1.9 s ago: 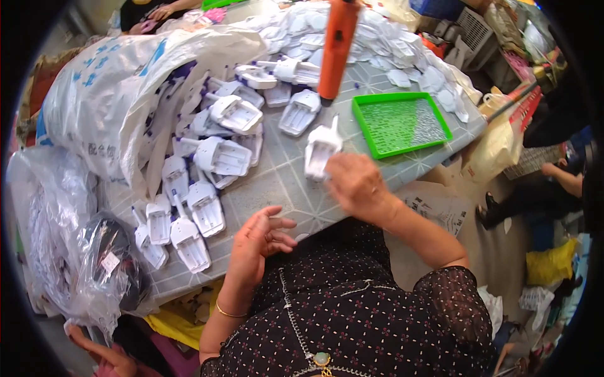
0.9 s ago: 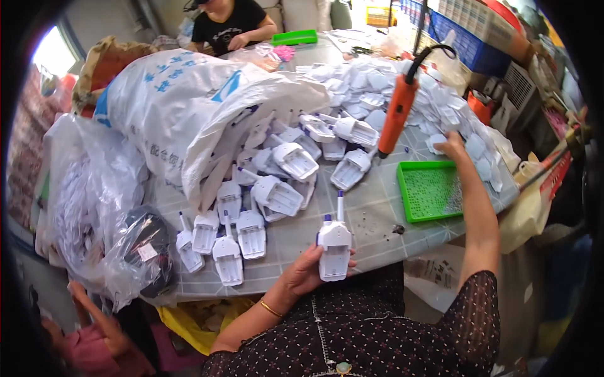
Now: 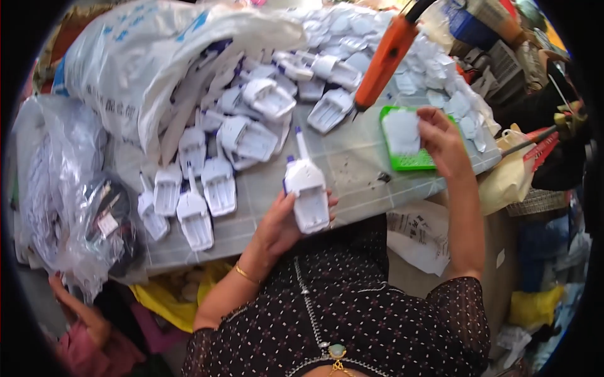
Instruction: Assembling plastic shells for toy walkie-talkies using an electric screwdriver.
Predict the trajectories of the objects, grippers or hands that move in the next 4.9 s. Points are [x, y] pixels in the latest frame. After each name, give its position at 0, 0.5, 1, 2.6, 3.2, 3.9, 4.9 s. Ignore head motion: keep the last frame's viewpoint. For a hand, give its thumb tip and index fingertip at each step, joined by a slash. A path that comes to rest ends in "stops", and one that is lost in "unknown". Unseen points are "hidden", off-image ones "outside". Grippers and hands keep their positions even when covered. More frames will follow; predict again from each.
white plastic battery cover: [402, 132] [301, 188] [299, 209] [303, 199] stops
left hand: [289, 193]/[316, 182] [281, 185]/[303, 170] [280, 188]/[303, 175] [303, 226]/[297, 202] stops
right hand: [421, 121]/[414, 112] [317, 204]/[313, 177] [315, 234]/[312, 199] [341, 130]/[338, 121] [311, 134]/[308, 130] [362, 166]/[363, 163] [319, 216]/[319, 209]

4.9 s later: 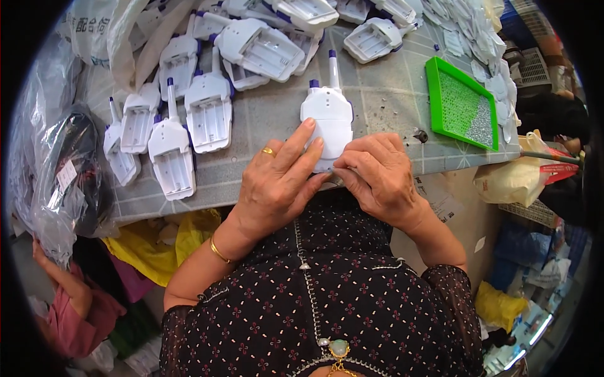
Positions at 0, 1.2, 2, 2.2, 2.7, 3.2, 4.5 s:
orange electric screwdriver: outside outside outside outside [493, 74] [457, 164] [419, 202]
right hand: [342, 169]/[347, 162] [354, 169]/[342, 161] outside outside [454, 52]/[444, 47] [425, 169]/[413, 123] [357, 181]/[383, 164]

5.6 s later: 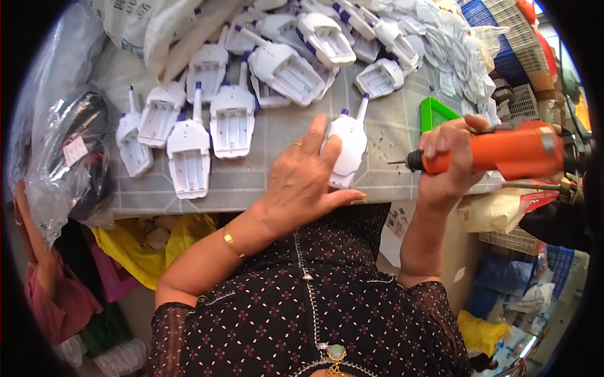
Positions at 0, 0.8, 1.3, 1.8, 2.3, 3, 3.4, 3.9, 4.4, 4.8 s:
white and purple walkie-talkie shell: [343, 151] [153, 271] hidden hidden hidden hidden hidden hidden hidden hidden
white and purple walkie-talkie shell: [232, 121] [232, 121] [249, 131] [267, 176] [304, 158] [307, 167] [307, 168] [308, 166] [318, 167] [316, 170]
orange electric screwdriver: [491, 153] [479, 36] [479, 36] [479, 36] [482, 98] [501, 113] [497, 110] [492, 105] [454, 44] [454, 44]
left hand: [357, 191]/[344, 136] [140, 272]/[154, 246] [163, 247]/[181, 228] [226, 148]/[291, 142] [274, 128]/[324, 138] [281, 132]/[328, 142] [283, 134]/[328, 142] [282, 133]/[328, 142] [291, 136]/[335, 146] [288, 141]/[334, 150]
right hand: [461, 136]/[466, 115] [281, 149]/[273, 125] [271, 176]/[267, 152] [384, 207]/[401, 188] [451, 107]/[451, 80] [478, 93]/[481, 101] [473, 92]/[475, 100] [469, 90]/[474, 89] [391, 80]/[390, 64] [467, 75]/[470, 75]

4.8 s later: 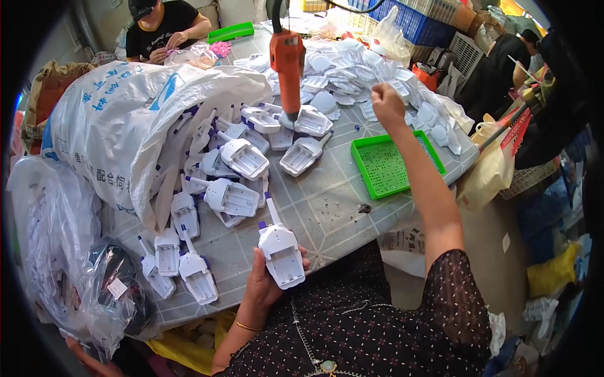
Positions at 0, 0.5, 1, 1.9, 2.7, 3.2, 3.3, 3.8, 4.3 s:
white and purple walkie-talkie shell: [281, 255] [278, 250] [278, 255] [277, 251] [277, 250] [271, 250] [270, 250] [277, 249] [277, 252]
white plastic battery cover: hidden hidden [367, 127] [305, 229] [282, 257] [276, 254] [274, 253] [278, 264] [282, 266]
left hand: [250, 247]/[288, 235] [246, 243]/[287, 235] [245, 245]/[287, 234] [246, 242]/[285, 230] [249, 239]/[282, 226] [239, 238]/[276, 224] [240, 239]/[276, 225] [249, 243]/[280, 228] [253, 247]/[281, 231]
right hand: [370, 95]/[374, 91] [376, 107]/[377, 106] [365, 119]/[370, 113] [322, 222]/[324, 214] [295, 259]/[273, 247] [301, 232]/[273, 237] [299, 241]/[273, 237] [300, 280]/[278, 253] [299, 282]/[287, 263]

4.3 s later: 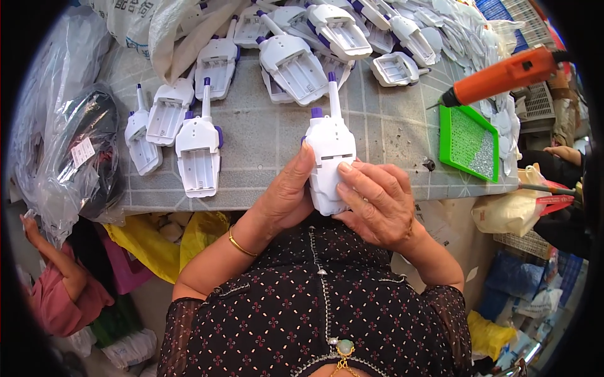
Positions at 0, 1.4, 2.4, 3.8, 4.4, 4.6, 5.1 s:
white and purple walkie-talkie shell: [330, 163] [259, 160] [264, 151] stops
white plastic battery cover: [331, 186] [263, 174] [270, 163] stops
orange electric screwdriver: [500, 77] [500, 77] [500, 77] [480, 86] [523, 134] [521, 139] [495, 121]
left hand: [305, 142]/[344, 139] [270, 174]/[234, 133] [282, 196]/[249, 145] [287, 187]/[250, 139] [286, 192]/[254, 142] [283, 189]/[251, 141] [280, 188]/[251, 140]
right hand: [339, 215]/[343, 185] [283, 202]/[271, 153] unknown

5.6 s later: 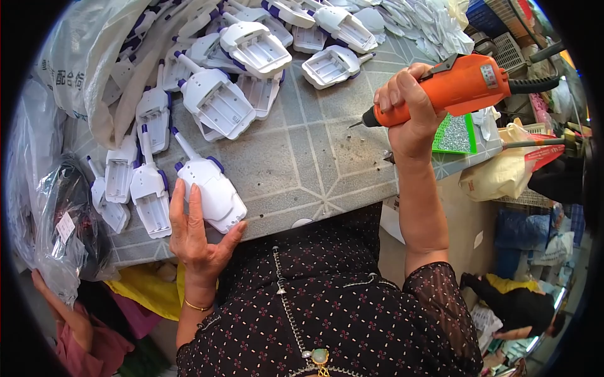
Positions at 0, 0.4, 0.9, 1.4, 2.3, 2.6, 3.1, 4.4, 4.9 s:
orange electric screwdriver: [442, 92] [458, 139] [436, 208] [435, 211] [432, 210] [432, 210] [422, 195] [318, 201] [311, 228]
left hand: [242, 221]/[197, 186] [265, 240]/[254, 219] [280, 246]/[286, 240] [282, 239]/[286, 235] [279, 235]/[286, 224] [283, 232]/[288, 220] [243, 238]/[222, 217] [239, 222]/[214, 190] [239, 220]/[213, 189]
right hand: [402, 76]/[406, 77] [445, 138]/[417, 113] [446, 282]/[398, 217] [446, 285]/[401, 222] [423, 291]/[385, 223] [420, 288]/[382, 228] [402, 270]/[349, 216] [200, 246]/[217, 210] [189, 259]/[215, 227]

